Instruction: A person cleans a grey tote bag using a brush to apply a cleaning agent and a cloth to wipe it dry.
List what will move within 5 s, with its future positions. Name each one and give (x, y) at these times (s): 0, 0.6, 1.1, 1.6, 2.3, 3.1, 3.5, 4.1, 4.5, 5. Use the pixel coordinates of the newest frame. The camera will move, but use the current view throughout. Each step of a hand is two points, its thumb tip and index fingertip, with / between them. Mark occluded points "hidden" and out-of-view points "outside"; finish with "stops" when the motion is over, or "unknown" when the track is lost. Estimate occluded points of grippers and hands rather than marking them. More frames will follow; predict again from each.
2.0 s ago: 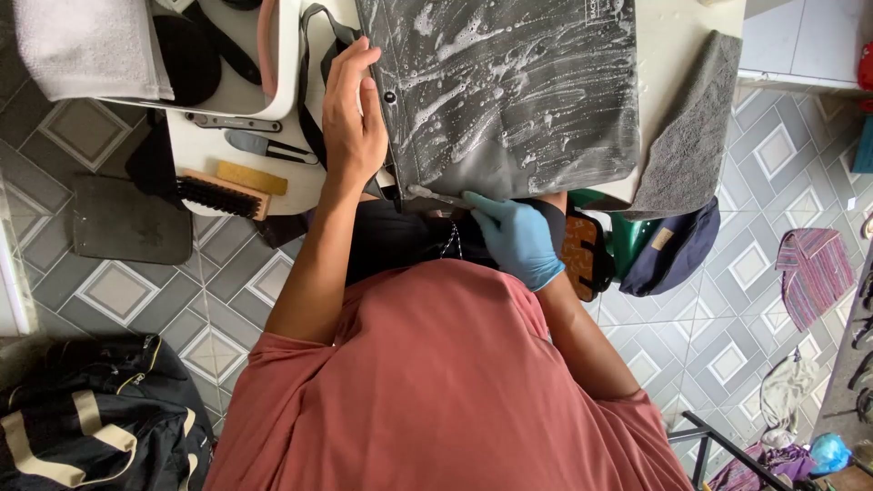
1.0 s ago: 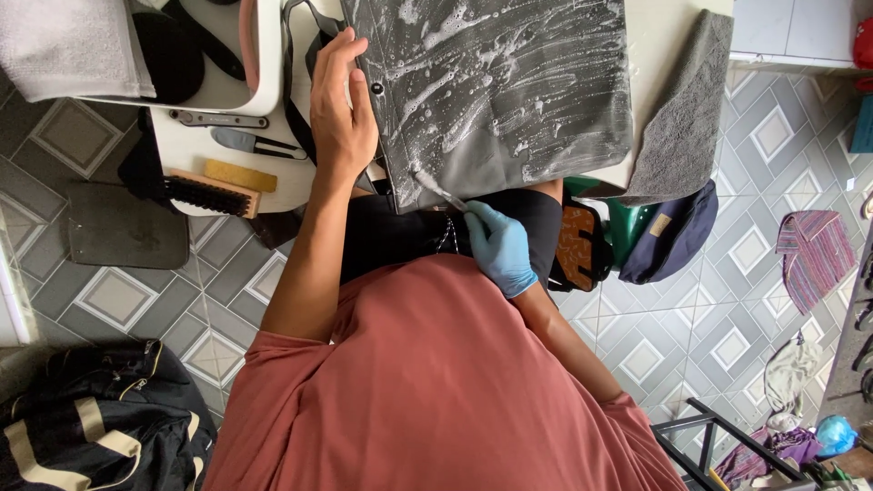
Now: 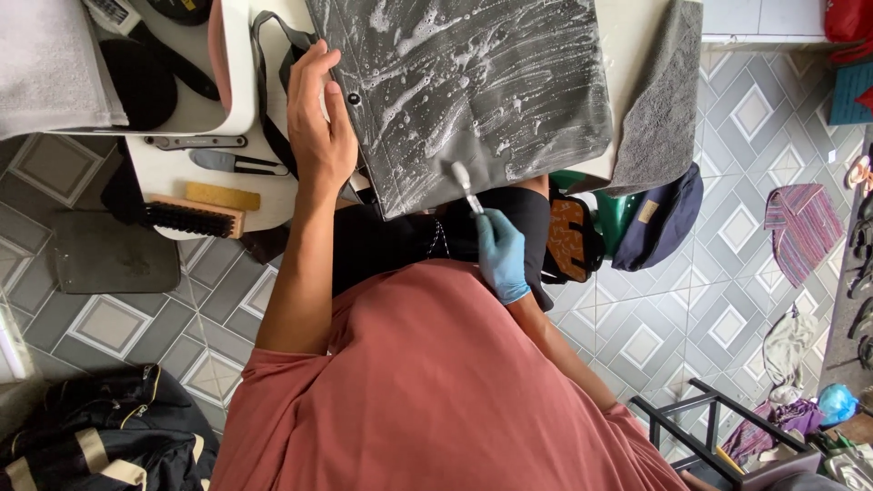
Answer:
clear toothbrush with white bristles: (472, 199) (458, 213) (496, 234) outside (513, 163) (472, 211) (541, 201) (537, 199) (493, 207) (514, 183)
left hand: (326, 82)/(339, 55) (329, 78)/(343, 53) (329, 77)/(344, 54) (329, 82)/(338, 54) (341, 78)/(348, 50) stops
right hand: (480, 216)/(472, 216) (469, 228)/(463, 232) (517, 239)/(515, 245) outside (530, 187)/(529, 166) (482, 232)/(477, 222) (538, 223)/(532, 211) (540, 214)/(537, 203) (505, 225)/(503, 215) (518, 208)/(512, 200)

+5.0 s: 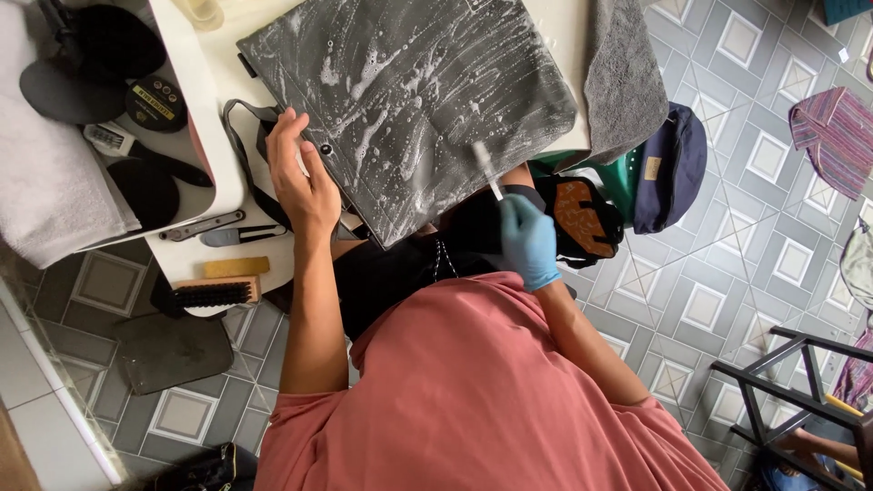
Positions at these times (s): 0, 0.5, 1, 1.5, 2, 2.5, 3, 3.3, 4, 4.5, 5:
clear toothbrush with white bristles: (494, 183) (444, 205) (444, 184) (481, 200) (451, 225) (449, 237) (537, 150) (532, 153) (592, 146) (562, 138) (535, 124)
right hand: (505, 205)/(497, 199) (461, 219)/(461, 220) (462, 200)/(474, 213) (490, 219)/(488, 229) (465, 239)/(464, 246) (460, 248)/(456, 248) (550, 180)/(546, 153) (550, 180)/(543, 158) (596, 181)/(599, 151) (559, 181)/(566, 150) (537, 164)/(535, 126)

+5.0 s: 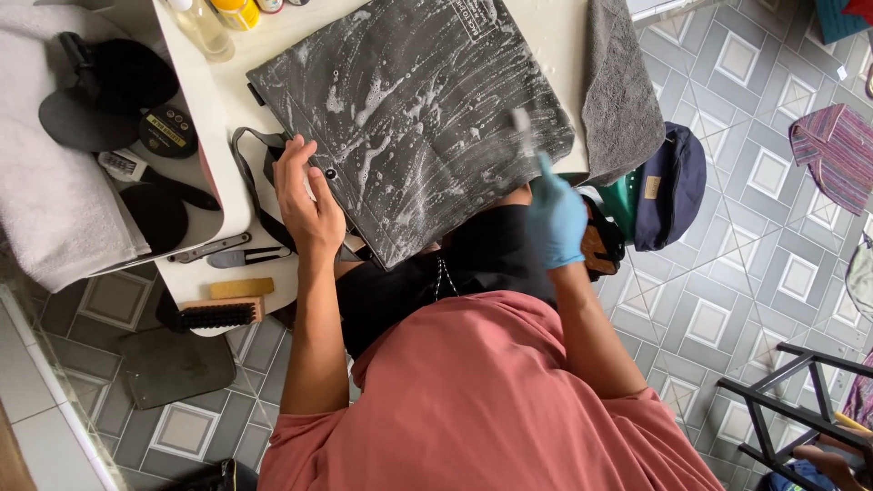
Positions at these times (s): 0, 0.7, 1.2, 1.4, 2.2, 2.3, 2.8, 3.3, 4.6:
clear toothbrush with white bristles: (535, 147) (448, 184) (486, 139) (544, 116) (413, 195) (491, 116) (516, 81) (472, 69) (331, 143)
left hand: (311, 166)/(314, 142) (308, 166)/(312, 142) (307, 167)/(309, 144) (306, 165)/(309, 143) (307, 164)/(309, 141) (308, 165)/(311, 142) (294, 168)/(300, 144) (288, 171)/(294, 144) (282, 175)/(282, 146)
right hand: (536, 185)/(534, 149) (481, 209)/(464, 181) (488, 189)/(479, 145) (555, 149)/(566, 117) (445, 215)/(427, 196) (509, 147)/(496, 126) (525, 112)/(524, 89) (487, 101)/(479, 77) (366, 140)/(344, 135)

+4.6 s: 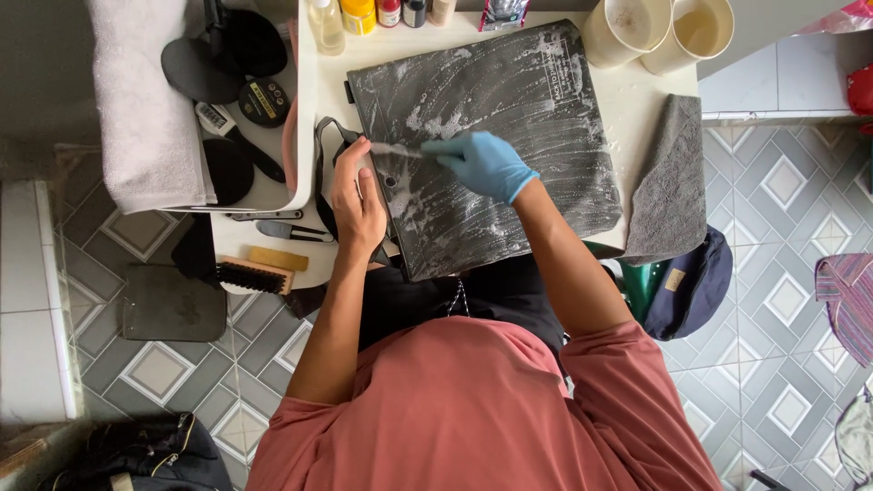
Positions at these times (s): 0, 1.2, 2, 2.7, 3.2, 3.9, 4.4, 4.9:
clear toothbrush with white bristles: (408, 151) (562, 92) (550, 85) (597, 130) (580, 77) (602, 199) (512, 108) (723, 41)
right hand: (440, 159)/(421, 148) (557, 125)/(553, 106) (546, 123)/(545, 113) (599, 163)/(596, 141) (579, 103)/(577, 88) (605, 229)/(607, 207) (523, 143)/(521, 131) (740, 75)/(731, 85)

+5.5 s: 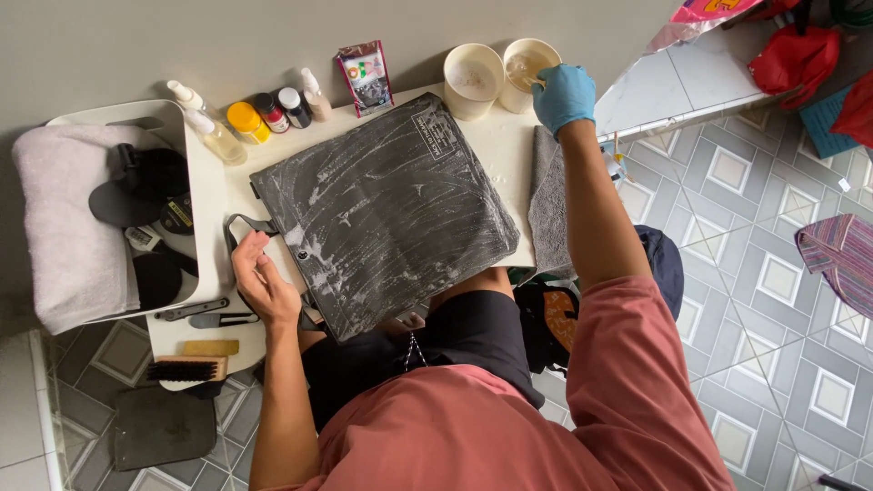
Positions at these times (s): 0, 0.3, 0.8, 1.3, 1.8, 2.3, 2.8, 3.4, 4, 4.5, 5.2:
clear toothbrush with white bristles: (533, 80) (559, 58) (558, 88) (429, 229) (444, 237) (403, 284) (413, 263) (358, 316) (495, 274) (428, 311) (532, 267)
left hand: (256, 257)/(254, 234) (254, 258)/(252, 237) (252, 257)/(254, 236) (253, 256)/(256, 232) (249, 258)/(251, 232) (258, 255)/(263, 231) (261, 254)/(265, 231) (257, 253)/(264, 231) (259, 255)/(268, 231) (333, 366)/(346, 362) (324, 343)/(341, 340)
right hand: (538, 85)/(537, 84) (588, 77)/(577, 73) (575, 104)/(566, 84) (451, 253)/(439, 232) (456, 274)/(450, 247) (422, 313)/(408, 287) (428, 289)/(421, 266) (380, 338)/(363, 317) (497, 302)/(501, 281) (443, 332)/(434, 316) (532, 301)/(534, 273)

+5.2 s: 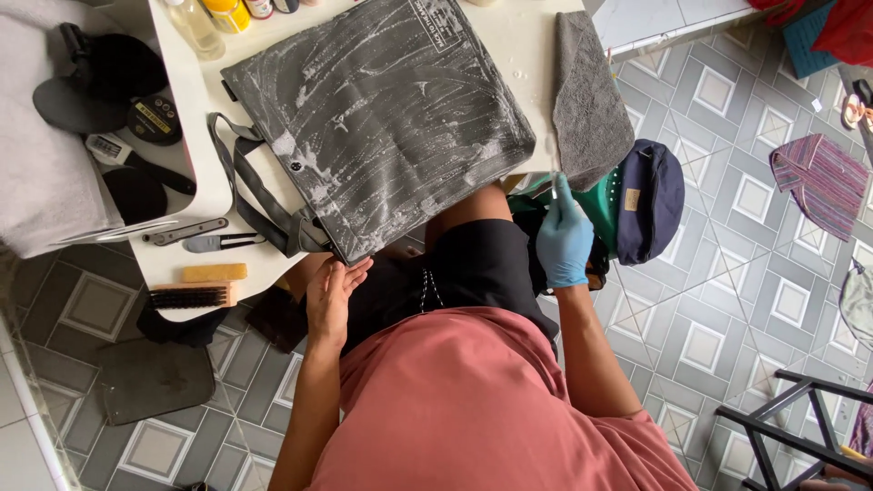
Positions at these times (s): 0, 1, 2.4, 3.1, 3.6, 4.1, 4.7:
clear toothbrush with white bristles: (557, 166) (386, 255) (414, 215) (480, 137) (423, 151) (362, 187) (434, 115)
left hand: (338, 263)/(355, 260) (344, 257)/(362, 267) (352, 258)/(364, 251) (302, 197)/(300, 180) (303, 199)/(296, 176) stops
right hand: (556, 204)/(559, 173) (414, 279)/(395, 258) (429, 233)/(417, 212) (490, 170)/(486, 144) (435, 176)/(433, 173) (388, 212)/(371, 192) (451, 145)/(453, 139)

